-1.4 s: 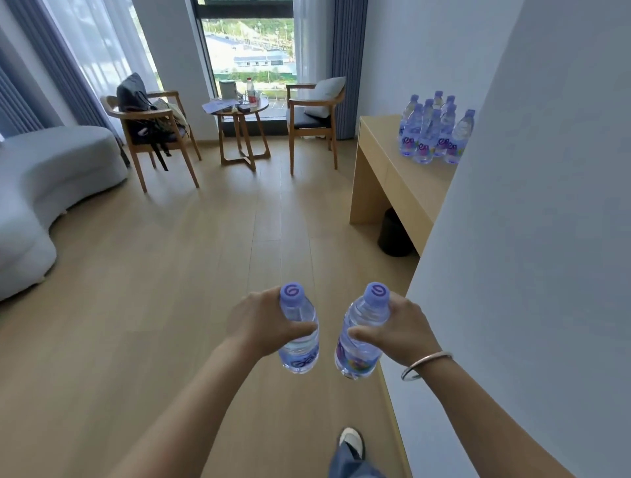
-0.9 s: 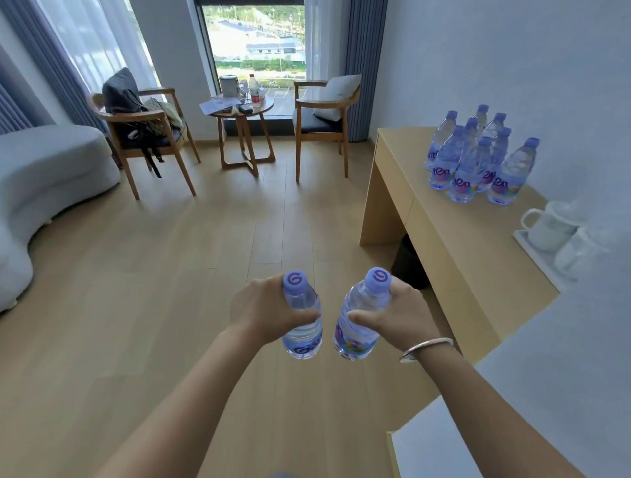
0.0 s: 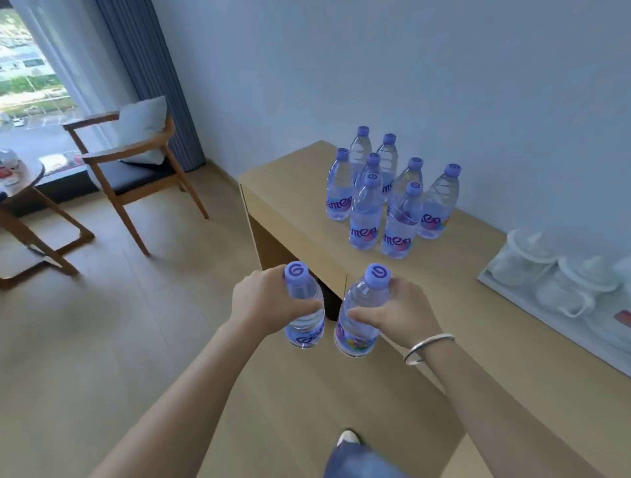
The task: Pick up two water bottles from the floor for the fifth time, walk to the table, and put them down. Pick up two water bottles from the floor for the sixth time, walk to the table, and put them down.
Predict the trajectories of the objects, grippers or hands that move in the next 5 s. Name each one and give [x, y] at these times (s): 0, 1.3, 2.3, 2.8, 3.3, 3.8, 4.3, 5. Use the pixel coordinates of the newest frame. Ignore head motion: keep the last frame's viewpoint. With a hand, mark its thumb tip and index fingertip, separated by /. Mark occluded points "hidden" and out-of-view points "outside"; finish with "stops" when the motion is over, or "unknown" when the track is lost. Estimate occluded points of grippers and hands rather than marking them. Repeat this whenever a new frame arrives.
clear water bottle with blue label: [304, 307] [320, 141] [321, 146] hidden hidden hidden hidden hidden
water bottle with colorful label: [362, 311] [313, 169] [321, 174] [321, 174] hidden hidden hidden hidden
left hand: [316, 298]/[288, 293] [324, 144]/[322, 147] [307, 172]/[307, 171] [308, 316]/[320, 310] outside unknown
right hand: [350, 309]/[360, 295] [306, 162]/[314, 160] [294, 178]/[310, 172] [283, 368]/[300, 378] outside unknown

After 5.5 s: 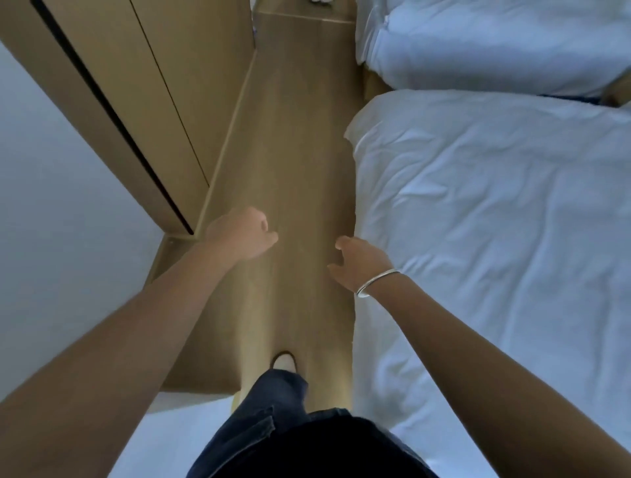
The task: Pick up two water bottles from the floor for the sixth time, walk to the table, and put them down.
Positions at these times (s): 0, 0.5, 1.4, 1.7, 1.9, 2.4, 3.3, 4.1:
left hand: [273, 229]/[266, 230] [288, 139]/[283, 142] [297, 9]/[292, 11] outside outside outside outside outside
right hand: [332, 261]/[338, 246] [335, 152]/[340, 148] [330, 17]/[332, 19] outside outside outside outside outside

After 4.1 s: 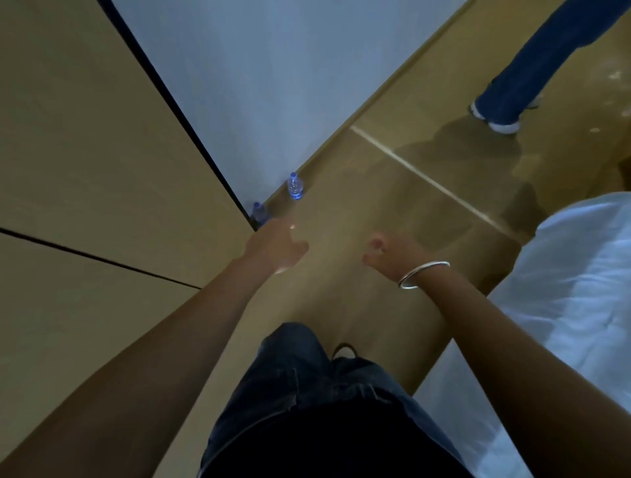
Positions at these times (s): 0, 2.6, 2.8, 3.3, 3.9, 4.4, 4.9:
clear water bottle with blue label: [259, 215] [267, 217] [279, 217] [273, 186] [200, 291] outside outside
clear water bottle with blue label: [295, 186] [294, 198] [297, 204] [283, 165] [193, 214] outside outside
left hand: [303, 241]/[291, 221] [275, 212]/[261, 217] [287, 217]/[279, 218] [286, 185]/[270, 188] [207, 266]/[187, 297] outside outside
right hand: [361, 253]/[367, 242] [289, 201]/[288, 193] [295, 208]/[295, 204] [285, 171]/[276, 162] [208, 224]/[169, 218] outside unknown

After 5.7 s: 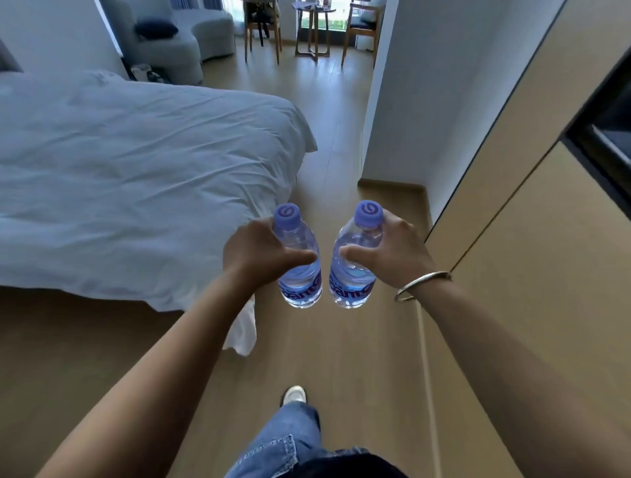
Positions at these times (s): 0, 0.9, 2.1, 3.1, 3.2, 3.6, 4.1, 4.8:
clear water bottle with blue label: [297, 257] [303, 111] [311, 30] [327, 7] [326, 6] outside outside outside
clear water bottle with blue label: [356, 255] [332, 108] [329, 27] [339, 5] [339, 4] outside outside outside
left hand: [316, 253]/[294, 244] [312, 112]/[300, 106] [316, 30]/[309, 25] [330, 6]/[324, 5] [329, 5]/[323, 4] outside outside outside
right hand: [339, 247]/[353, 228] [323, 104]/[329, 96] [325, 26]/[329, 20] [337, 3]/[339, 2] [336, 3]/[338, 1] outside outside outside

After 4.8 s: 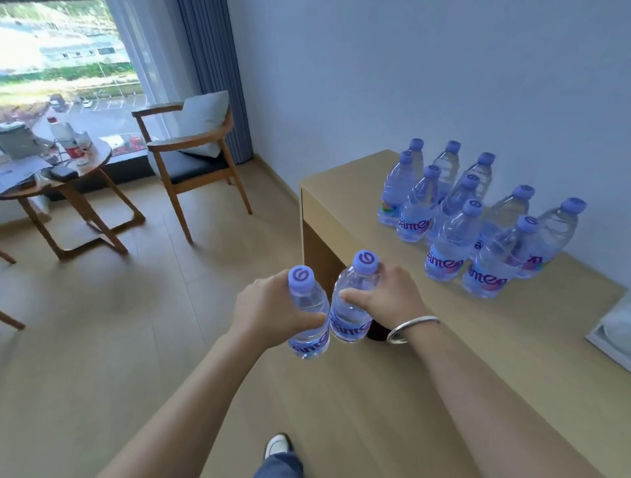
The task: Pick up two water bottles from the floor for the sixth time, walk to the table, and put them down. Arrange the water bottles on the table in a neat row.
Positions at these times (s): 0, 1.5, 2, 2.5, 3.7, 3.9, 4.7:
clear water bottle with blue label: [309, 313] [363, 185] [358, 180] [355, 174] [333, 71] [352, 76] [380, 126]
clear water bottle with blue label: [354, 298] [393, 210] [385, 209] stops
left hand: [321, 315]/[306, 296] [368, 193]/[374, 179] [339, 219]/[359, 200] [339, 209]/[353, 192] [317, 111]/[331, 114] [338, 116]/[347, 116] [371, 154]/[376, 147]
right hand: [343, 293]/[357, 286] [378, 197]/[415, 198] [348, 184]/[384, 168] [355, 160]/[369, 158] [328, 44]/[342, 40] [348, 51]/[362, 45] [375, 111]/[385, 107]

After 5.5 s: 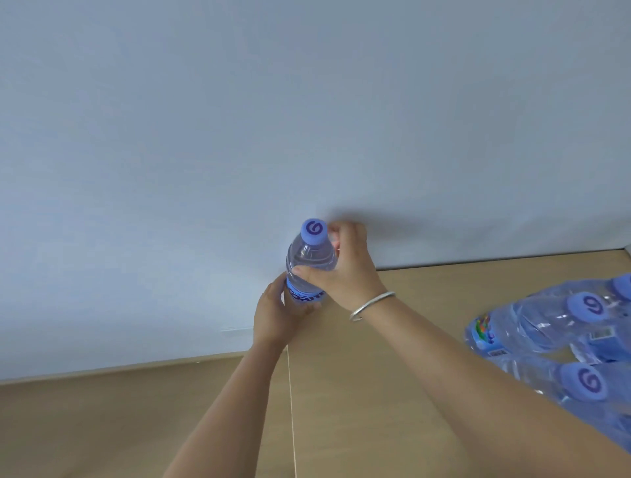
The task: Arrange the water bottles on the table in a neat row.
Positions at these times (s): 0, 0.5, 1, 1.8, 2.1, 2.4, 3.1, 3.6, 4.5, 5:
water bottle with colorful label: outside outside outside outside outside outside outside [363, 437] [309, 315] [314, 324]
clear water bottle with blue label: [310, 263] [303, 252] stops
left hand: [317, 298]/[300, 278] [337, 328]/[298, 292] [500, 460]/[447, 398] outside/[463, 430] outside/[508, 451] outside outside/[431, 452] [376, 468]/[339, 415] [330, 341]/[301, 312] [341, 375]/[290, 341]
right hand: [294, 268]/[321, 230] [358, 307]/[370, 271] [608, 446]/[594, 406] outside outside outside outside/[477, 426] [358, 472]/[343, 399] [308, 330]/[301, 274] [339, 340]/[343, 293]

